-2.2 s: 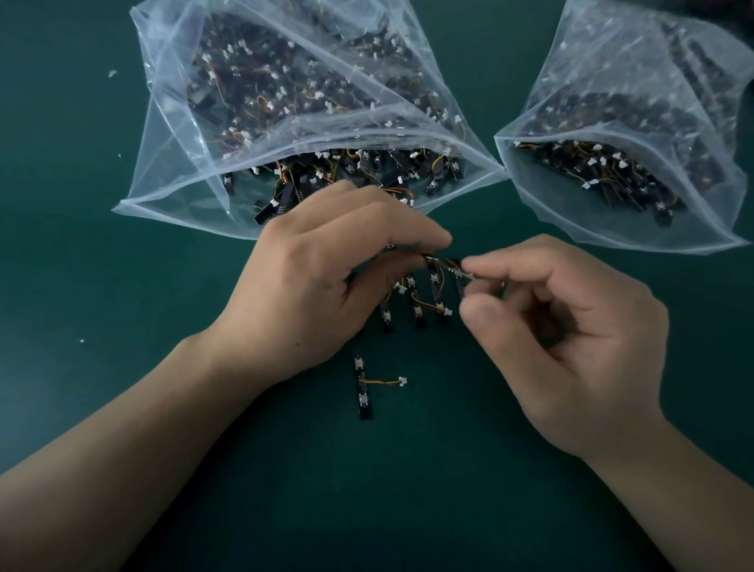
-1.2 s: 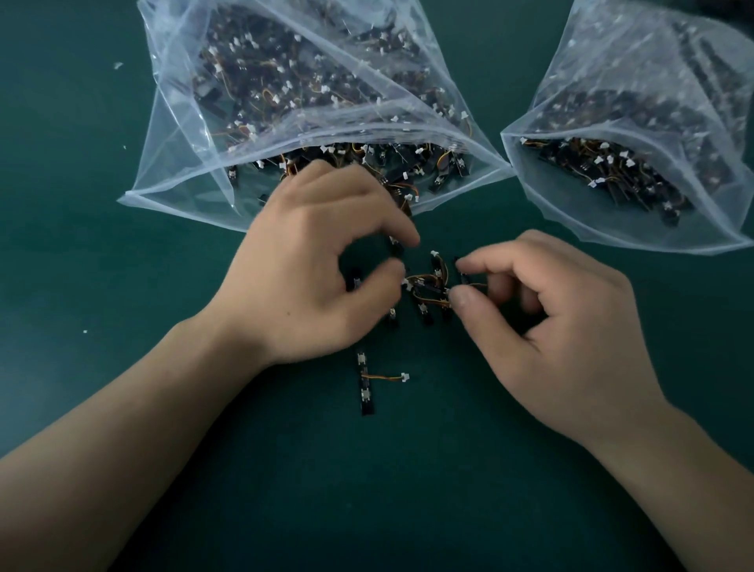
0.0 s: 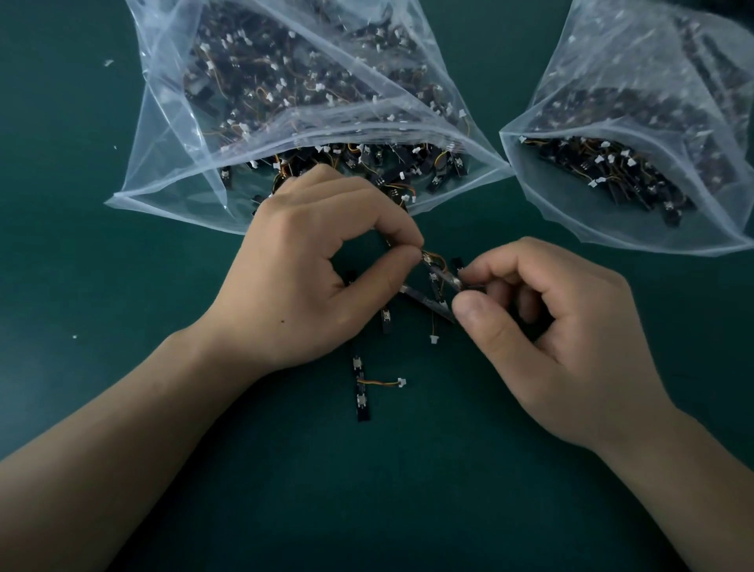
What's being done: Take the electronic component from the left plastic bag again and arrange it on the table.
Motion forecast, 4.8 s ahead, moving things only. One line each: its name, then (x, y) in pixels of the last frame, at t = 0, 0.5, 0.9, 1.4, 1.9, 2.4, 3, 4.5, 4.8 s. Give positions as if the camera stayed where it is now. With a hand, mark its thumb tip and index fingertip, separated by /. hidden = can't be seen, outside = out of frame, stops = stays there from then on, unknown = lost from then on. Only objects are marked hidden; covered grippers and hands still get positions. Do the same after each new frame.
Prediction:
black circuit strip with orange wire: (441, 271) (442, 239) (446, 238) (442, 236) (424, 208) (426, 214) (423, 212) (427, 227) (452, 282)
black circuit strip with orange wire: (425, 301) (425, 301) (421, 298) (421, 299) (445, 297) (412, 300) (409, 300) (415, 300) (415, 300)
left hand: (404, 243)/(403, 248) (388, 218)/(391, 221) (386, 218)/(390, 220) (386, 214)/(390, 216) (364, 194)/(365, 200) (368, 198)/(371, 203) (368, 199)/(371, 202) (378, 214)/(381, 214) (417, 257)/(420, 253)
right hand: (461, 292)/(462, 292) (456, 330)/(434, 322) (447, 318)/(433, 328) (436, 324)/(429, 326) (465, 295)/(456, 299) (446, 306)/(434, 308) (447, 304)/(436, 306) (486, 275)/(478, 245) (466, 295)/(469, 276)

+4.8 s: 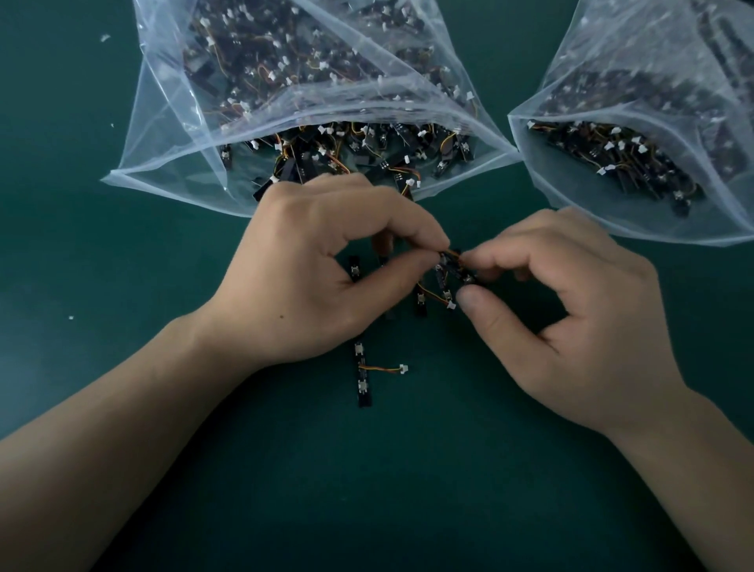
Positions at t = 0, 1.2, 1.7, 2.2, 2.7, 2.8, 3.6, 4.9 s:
black circuit strip with orange wire: (362, 372) (362, 372) (362, 372) (354, 385) (347, 370) (347, 370) (366, 366) (365, 379)
black circuit strip with orange wire: (457, 268) hidden (424, 377) (409, 370) (395, 361) (393, 369) (393, 369) (389, 364)
black circuit strip with orange wire: (388, 214) (388, 214) (388, 214) (388, 214) (388, 214) (388, 214) (388, 214) (395, 227)

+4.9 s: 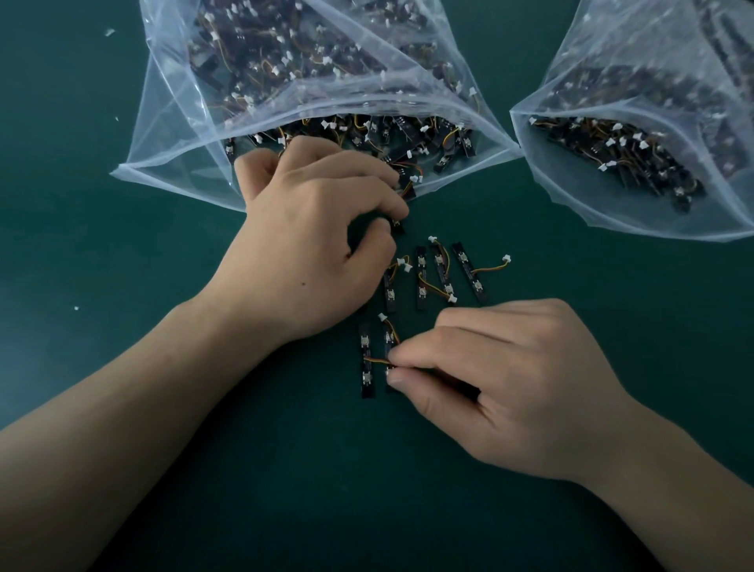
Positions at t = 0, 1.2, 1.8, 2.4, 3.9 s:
black circuit strip with orange wire: (397, 221) (460, 265) (446, 235) (452, 251) (450, 263)
left hand: (377, 215)/(401, 215) (436, 277)/(441, 267) (431, 276)/(439, 188) (441, 287)/(446, 197) (440, 302)/(446, 257)
right hand: (400, 353)/(409, 357) (474, 265)/(469, 254) (497, 246)/(502, 229) (479, 262)/(470, 251) (492, 250)/(484, 265)

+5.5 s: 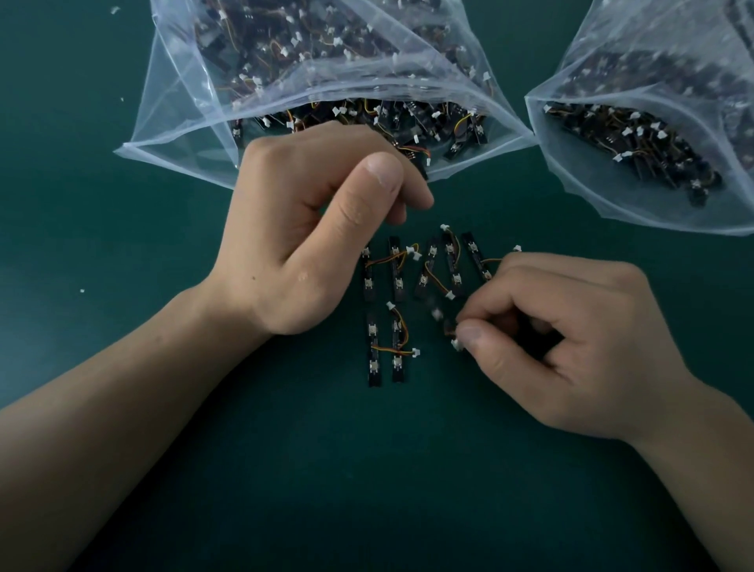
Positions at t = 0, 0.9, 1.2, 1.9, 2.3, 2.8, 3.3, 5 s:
black circuit strip with orange wire: (443, 323) (427, 346) (427, 346) (428, 342) (430, 343) (430, 343) (451, 327) (476, 301)
left hand: (378, 155)/(408, 193) (426, 277)/(448, 248) (436, 274)/(445, 248) (405, 205)/(424, 208) (397, 200)/(419, 204) (402, 218)/(425, 217) (425, 245)/(435, 239) (449, 265)/(449, 266)
right hand: (466, 309)/(472, 328) (454, 329)/(469, 347) (456, 329)/(473, 345) (457, 328)/(472, 344) (474, 298)/(482, 327) (449, 327)/(464, 323) (466, 313)/(478, 321) (503, 258)/(496, 243)

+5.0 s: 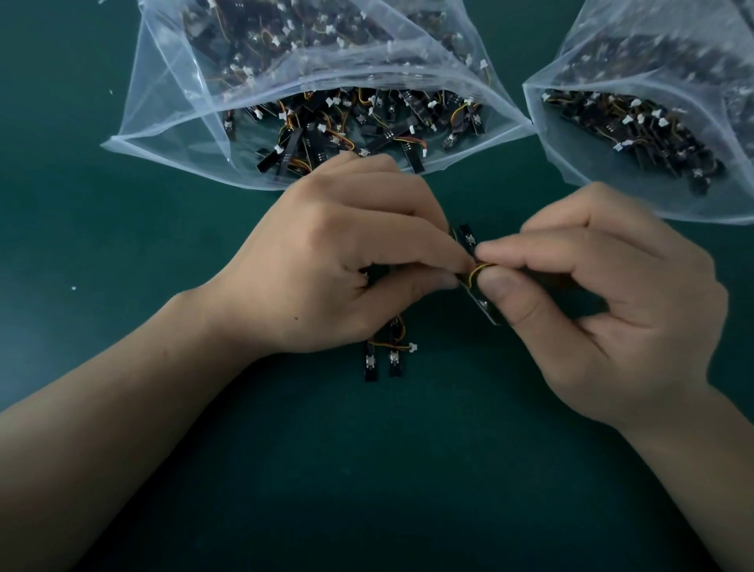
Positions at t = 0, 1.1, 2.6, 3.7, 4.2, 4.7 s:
black circuit strip with orange wire: (474, 294) (445, 342) (426, 336) stops
left hand: (446, 257)/(446, 258) (343, 204)/(417, 185) (353, 195)/(407, 188) (373, 177)/(393, 156) (390, 165)/(380, 116) (390, 168)/(396, 169)
right hand: (500, 250)/(494, 234) (475, 319)/(485, 334) (452, 328)/(464, 340) (461, 307)/(470, 328) (462, 299)/(470, 319) (486, 265)/(488, 280)

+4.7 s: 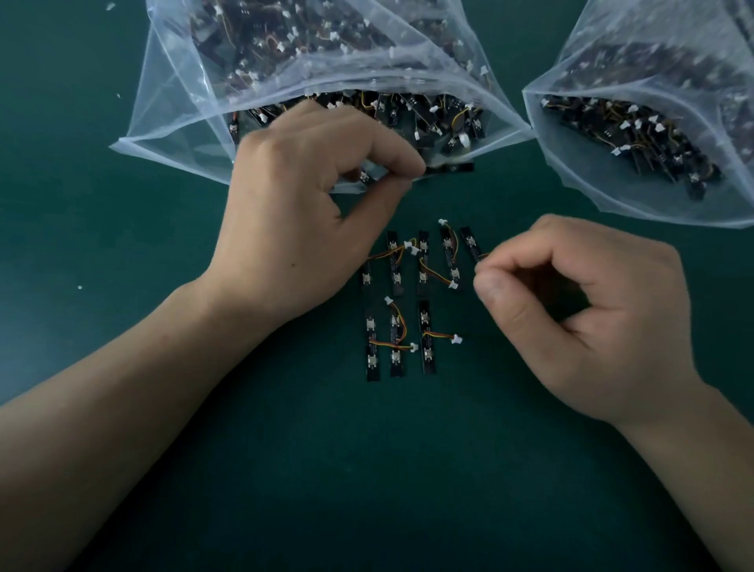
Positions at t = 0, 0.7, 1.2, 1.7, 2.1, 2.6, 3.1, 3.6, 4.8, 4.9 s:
black circuit strip with orange wire: (443, 170) (474, 251) (449, 287) (439, 285) (480, 283) (473, 340) (462, 330) (456, 336) stops
left hand: (393, 170)/(398, 172) (424, 191)/(436, 178) (440, 225)/(429, 249) (438, 226)/(418, 252) (414, 184)/(428, 196) (393, 183)/(420, 184) (394, 186)/(422, 187) (409, 208)/(433, 200) (358, 171)/(377, 143) (368, 182)/(372, 173)
right hand: (486, 266)/(488, 281) (504, 251)/(509, 270) (474, 268)/(473, 279) (466, 269)/(465, 277) (502, 268)/(501, 281) (487, 323)/(503, 339) (480, 318)/(498, 331) (477, 309)/(483, 314) (499, 249)/(492, 240) (497, 251)/(490, 245)

